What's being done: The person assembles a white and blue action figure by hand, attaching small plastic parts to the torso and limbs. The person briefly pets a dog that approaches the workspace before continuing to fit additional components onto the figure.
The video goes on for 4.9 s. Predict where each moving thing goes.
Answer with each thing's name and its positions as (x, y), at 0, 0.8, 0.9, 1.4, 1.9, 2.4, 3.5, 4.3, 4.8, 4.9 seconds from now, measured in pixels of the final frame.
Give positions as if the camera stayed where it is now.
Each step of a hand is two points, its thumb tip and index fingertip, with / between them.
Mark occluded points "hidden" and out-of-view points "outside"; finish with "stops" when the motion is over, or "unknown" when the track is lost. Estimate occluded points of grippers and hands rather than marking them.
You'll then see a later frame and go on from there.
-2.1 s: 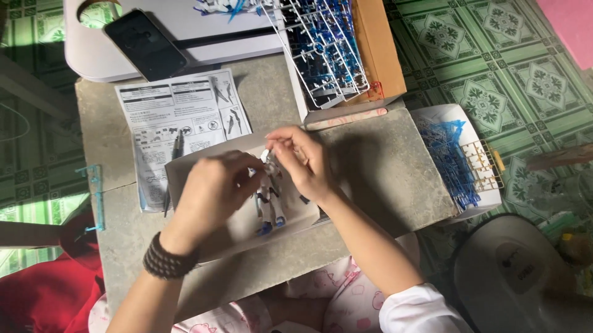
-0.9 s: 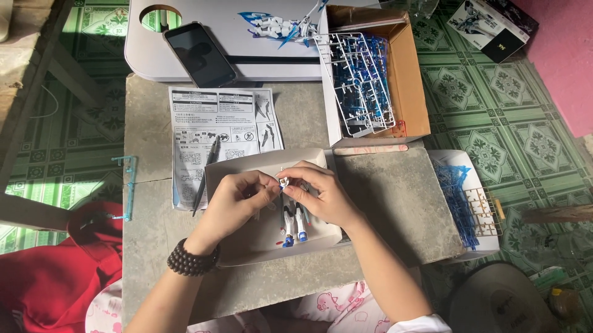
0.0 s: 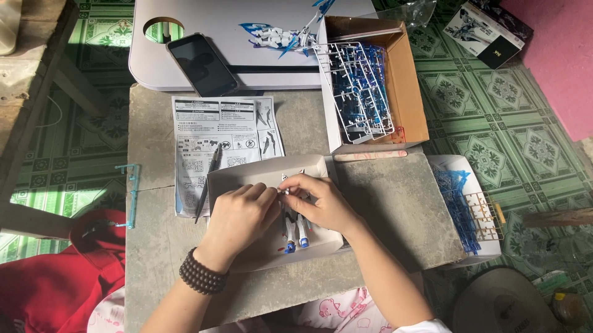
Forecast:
white and blue action figure: (293, 216) (293, 216) (293, 216) (288, 198) (281, 199) (278, 198) (281, 203) (281, 204) (275, 190) (273, 187)
left hand: (276, 199)/(267, 198) (256, 188)/(249, 191) (255, 187)/(252, 180) (265, 194)/(262, 178) (273, 210)/(268, 184) (263, 196)/(261, 191) (269, 195)/(264, 203) (267, 196)/(262, 206) (259, 187)/(257, 190) (247, 181)/(250, 178)
right hand: (285, 197)/(280, 186) (308, 159)/(308, 159) (297, 170)/(302, 157) (283, 192)/(291, 150) (281, 192)/(287, 156) (283, 207)/(288, 148) (284, 207)/(282, 160) (286, 208)/(283, 162) (284, 191)/(283, 181) (286, 191)/(283, 182)

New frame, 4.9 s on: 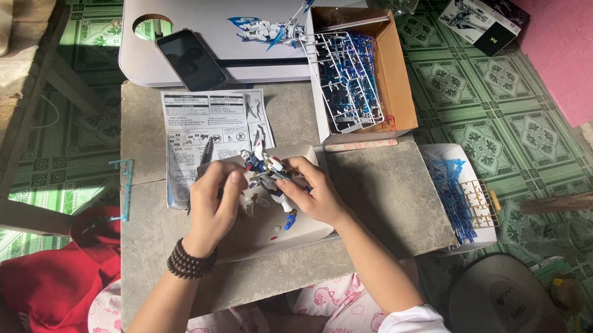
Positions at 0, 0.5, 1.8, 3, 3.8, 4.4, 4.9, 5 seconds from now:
white and blue action figure: (266, 179) (263, 186) (266, 175) (274, 169) (276, 179) (272, 178) (268, 184) (268, 184)
left hand: (239, 174)/(243, 171) (266, 204)/(251, 156) (273, 190)/(254, 164) (269, 197)/(268, 173) (269, 190)/(263, 173) (271, 191)/(264, 171) (256, 180)/(258, 180) (254, 178)/(257, 182)
right hand: (279, 183)/(276, 175) (279, 189)/(276, 172) (281, 182)/(290, 158) (285, 172)/(286, 151) (283, 181)/(275, 163) (286, 185)/(275, 172) (274, 197)/(264, 188) (273, 197)/(264, 189)

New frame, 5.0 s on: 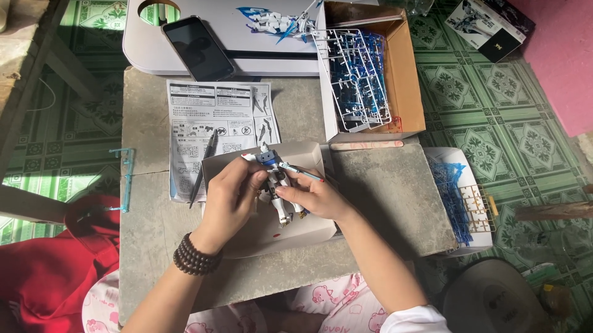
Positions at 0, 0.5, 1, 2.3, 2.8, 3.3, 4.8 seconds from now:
white and blue action figure: (276, 179) (277, 175) (278, 177) (297, 191) (289, 189) (291, 194) (287, 181)
left hand: (262, 172)/(264, 176) (261, 171)/(265, 172) (276, 191)/(271, 186) (276, 205)/(272, 207) (285, 202)/(277, 220) (290, 207)/(278, 223) (263, 184)/(258, 173)
right hand: (279, 192)/(270, 183) (274, 197)/(271, 184) (276, 191)/(279, 186) (297, 182)/(287, 166) (284, 187)/(278, 172) (282, 198)/(279, 176) (284, 193)/(282, 182)

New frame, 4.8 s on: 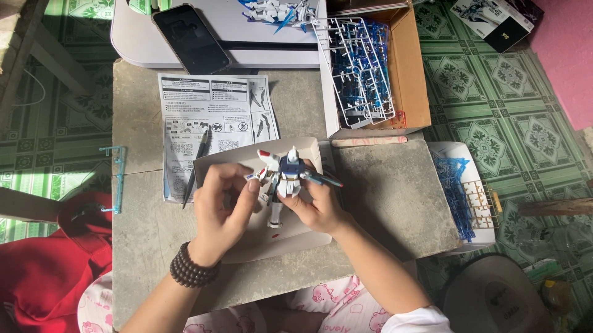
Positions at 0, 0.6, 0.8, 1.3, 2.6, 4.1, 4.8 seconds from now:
white and blue action figure: (284, 180) (278, 176) (274, 173) (271, 172) (273, 183) stops
left hand: (259, 184)/(253, 173) (276, 190)/(274, 174) (271, 186)/(266, 172) (270, 185)/(263, 175) (264, 187)/(258, 179) (268, 188)/(260, 180) (267, 191)/(260, 186)
right hand: (281, 192)/(279, 180) (280, 190)/(276, 186) (274, 196)/(267, 187) (272, 187)/(264, 180) (269, 189)/(270, 161) (273, 189)/(276, 164) (274, 189)/(275, 166)

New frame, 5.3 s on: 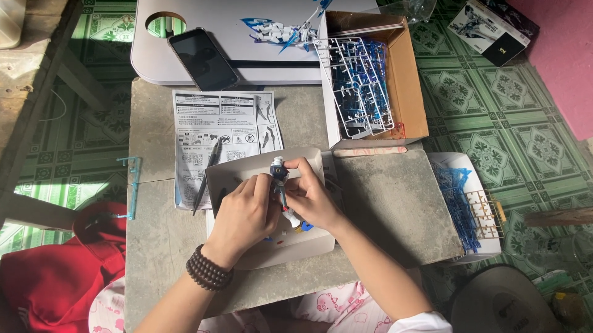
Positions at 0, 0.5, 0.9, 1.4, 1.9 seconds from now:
white and blue action figure: (281, 187) (279, 186) (281, 188) (292, 200) (292, 203)
left hand: (273, 194)/(269, 189) (252, 177)/(255, 149) (266, 183)/(262, 165) (282, 193)/(276, 187) (279, 191)/(278, 195)
right hand: (279, 195)/(283, 171) (291, 184)/(282, 155) (294, 183)/(274, 163) (290, 188)/(281, 184) (293, 193)/(284, 190)

